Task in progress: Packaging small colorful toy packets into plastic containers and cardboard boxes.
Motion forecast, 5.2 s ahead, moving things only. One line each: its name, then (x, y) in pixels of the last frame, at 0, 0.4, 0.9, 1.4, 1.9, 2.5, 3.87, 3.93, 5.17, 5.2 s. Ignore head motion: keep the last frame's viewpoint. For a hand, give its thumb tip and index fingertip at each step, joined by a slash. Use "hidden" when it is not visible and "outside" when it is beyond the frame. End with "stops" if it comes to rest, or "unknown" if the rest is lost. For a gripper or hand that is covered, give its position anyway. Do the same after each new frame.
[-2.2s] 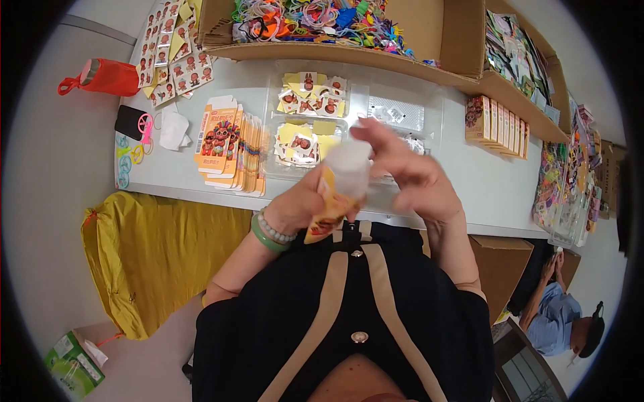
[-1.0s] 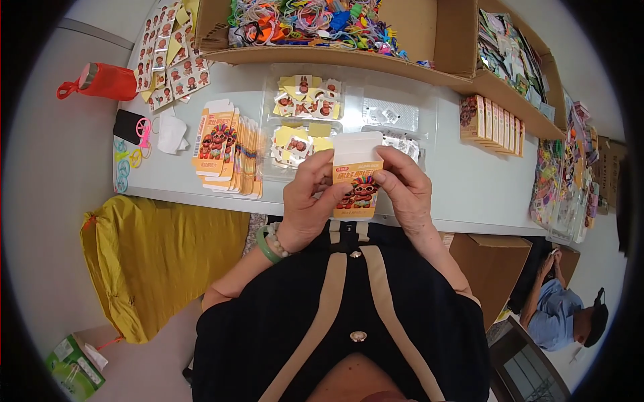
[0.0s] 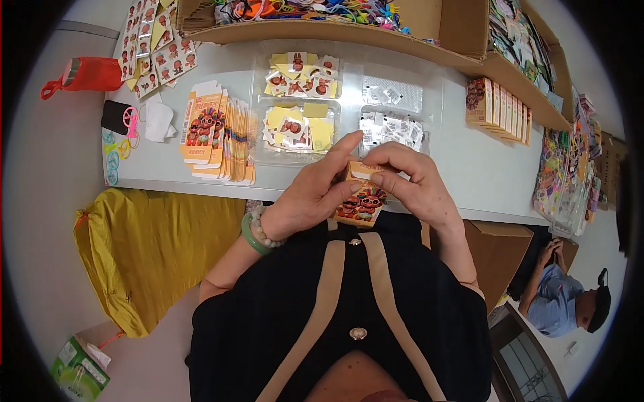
orange cartoon carton: (362, 196) (363, 198) (359, 201) (357, 172) (365, 138) (351, 118) (352, 133) (347, 134) (333, 124) (333, 123)
green foil card packet: hidden hidden hidden hidden hidden hidden (529, 39) (522, 43) (329, 118) (329, 117)
left hand: (355, 186)/(357, 133) (354, 190)/(357, 142) (351, 189)/(361, 167) (344, 158)/(351, 141) (379, 161)/(390, 106) (361, 147)/(365, 94) (358, 160)/(365, 112) (358, 162)/(362, 114) (346, 156)/(355, 108) (346, 153)/(356, 106)
right hand: (378, 177)/(373, 168) (385, 175)/(375, 164) (383, 189)/(371, 169) (388, 170)/(381, 148) (399, 143)/(393, 122) (521, 60)/(522, 59) (545, 51)/(541, 49) (539, 49)/(536, 46) (420, 37)/(413, 20) (418, 32)/(415, 19)

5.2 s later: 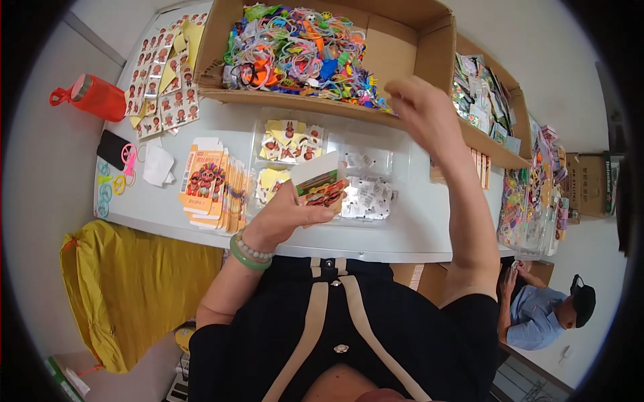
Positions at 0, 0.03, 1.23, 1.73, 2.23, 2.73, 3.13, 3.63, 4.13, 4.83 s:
orange cartoon carton: (321, 188) (321, 187) (321, 184) (325, 188) (322, 187) (324, 182) (320, 183) (318, 176) (322, 180) (325, 211)
pale green string toy: hidden hidden hidden hidden (365, 74) (408, 54) hidden hidden hidden hidden
purple plastic toy: hidden hidden hidden hidden hidden hidden hidden (380, 68) (360, 146) (327, 218)
left hand: (332, 215)/(338, 173) (333, 213)/(339, 172) (332, 205)/(336, 173) (336, 207)/(339, 173) (336, 208)/(337, 174) (335, 204)/(336, 175) (331, 203)/(335, 177) (329, 197)/(331, 170) (336, 209)/(336, 176) (346, 240)/(349, 216)
right hand: (394, 113)/(390, 97) (393, 106)/(391, 94) (364, 86)/(369, 82) (399, 68)/(400, 72) (369, 77)/(369, 75) (414, 57)/(414, 58) (394, 91)/(390, 80) (385, 64)/(384, 66) (383, 143)/(380, 146) (345, 224)/(335, 210)

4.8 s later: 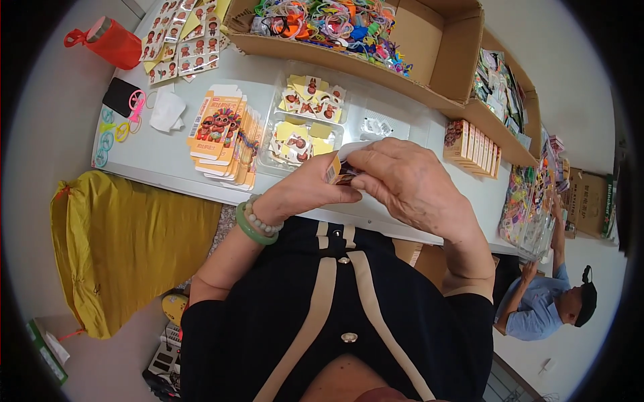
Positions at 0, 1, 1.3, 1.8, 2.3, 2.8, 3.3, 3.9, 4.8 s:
orange cartoon carton: (342, 168) (349, 167) (352, 164) (338, 143) (344, 147) (361, 162) (287, 122) (267, 121) (290, 123)
green foil card packet: hidden hidden hidden (336, 141) (343, 144) (316, 132) (284, 119) (264, 120) (288, 120)
left hand: (362, 200)/(365, 177) (364, 197)/(374, 162) (364, 193)/(371, 153) (354, 165)/(353, 142) (356, 170)/(354, 144) (366, 184)/(369, 151) (315, 159)/(314, 119) (288, 142)/(277, 106) (307, 145)/(304, 119)
right hand: (365, 179)/(358, 161) (370, 172)/(369, 160) (386, 170)/(387, 153) (385, 162)/(383, 157) (398, 150)/(395, 147) (401, 154)/(401, 143) (383, 129)/(381, 122) (330, 146)/(326, 143) (340, 147)/(340, 145)

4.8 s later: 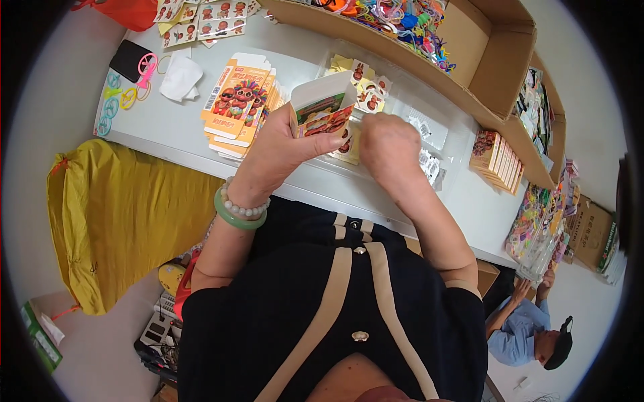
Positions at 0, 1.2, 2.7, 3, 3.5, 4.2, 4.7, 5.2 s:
orange cartoon carton: (324, 110) (372, 169) (366, 224) (364, 223) (363, 222) (362, 222) (355, 221) (364, 219)
green foil card packet: (322, 106) (372, 166) hidden hidden hidden hidden hidden hidden
left hand: (342, 138)/(340, 106) (376, 200)/(386, 161) (364, 209)/(374, 197) (359, 200)/(370, 191) (350, 199)/(362, 191) (355, 209)/(366, 197) (353, 211)/(363, 186) (362, 221)/(375, 183)
right hand: (368, 138)/(368, 136) (410, 174)/(395, 153) (381, 210)/(377, 201) (383, 205)/(380, 198) (380, 211)/(375, 196) (382, 218)/(378, 202) (371, 215)/(370, 193) (390, 209)/(384, 197)

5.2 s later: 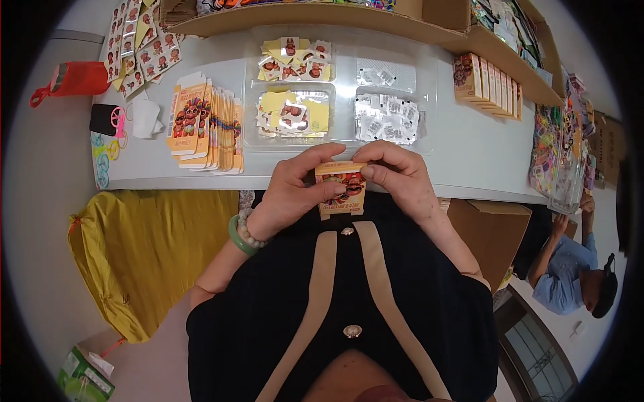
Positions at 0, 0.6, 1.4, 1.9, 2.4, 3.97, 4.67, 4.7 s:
orange cartoon carton: (341, 190) (342, 188) (343, 187) (345, 187) (346, 190) (345, 192) (456, 98) (463, 92)
left hand: (340, 192)/(344, 149) (342, 189)/(345, 144) (345, 189)/(349, 140) (342, 190)/(346, 143) (343, 192)/(348, 144) (339, 188)/(350, 165) (329, 148)/(333, 120) (326, 146)/(330, 121)
right hand: (366, 171)/(357, 161) (369, 166)/(360, 161) (373, 167)/(366, 156) (368, 164)/(358, 156) (367, 175)/(358, 168) (370, 181)/(360, 168) (457, 112)/(479, 88) (463, 106)/(483, 85)

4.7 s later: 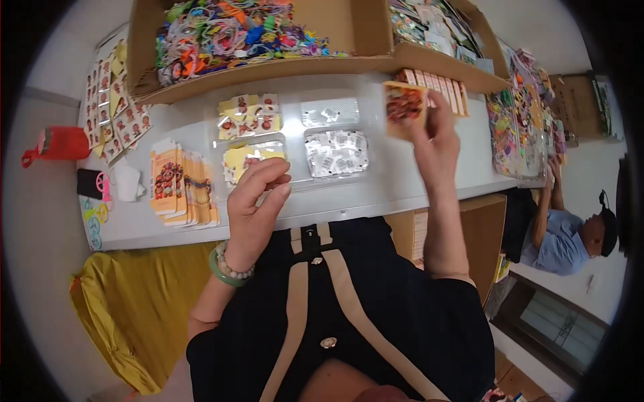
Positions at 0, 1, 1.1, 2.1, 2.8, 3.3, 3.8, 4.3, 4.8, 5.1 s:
orange cartoon carton: (404, 109) (394, 89) stops
orange cartoon carton: (166, 177) (266, 152) (267, 157) (285, 204) (296, 203) (302, 190) (310, 203) (307, 213) stops
left hand: (287, 188)/(286, 166) (274, 198)/(229, 153) (281, 199)/(234, 154) (253, 219)/(313, 177) (297, 190)/(296, 172) (284, 188)/(275, 160) (292, 196)/(285, 167) (293, 203)/(291, 185) (297, 210)/(288, 176) (296, 213)/(290, 178)
right hand: (406, 122)/(422, 96) (289, 150)/(281, 138) (291, 146)/(285, 139) (326, 190)/(309, 163) (323, 188)/(313, 164) (319, 180)/(316, 146) (331, 191)/(327, 173) (324, 201)/(319, 188) (318, 188)/(308, 180) (334, 190)/(310, 184)

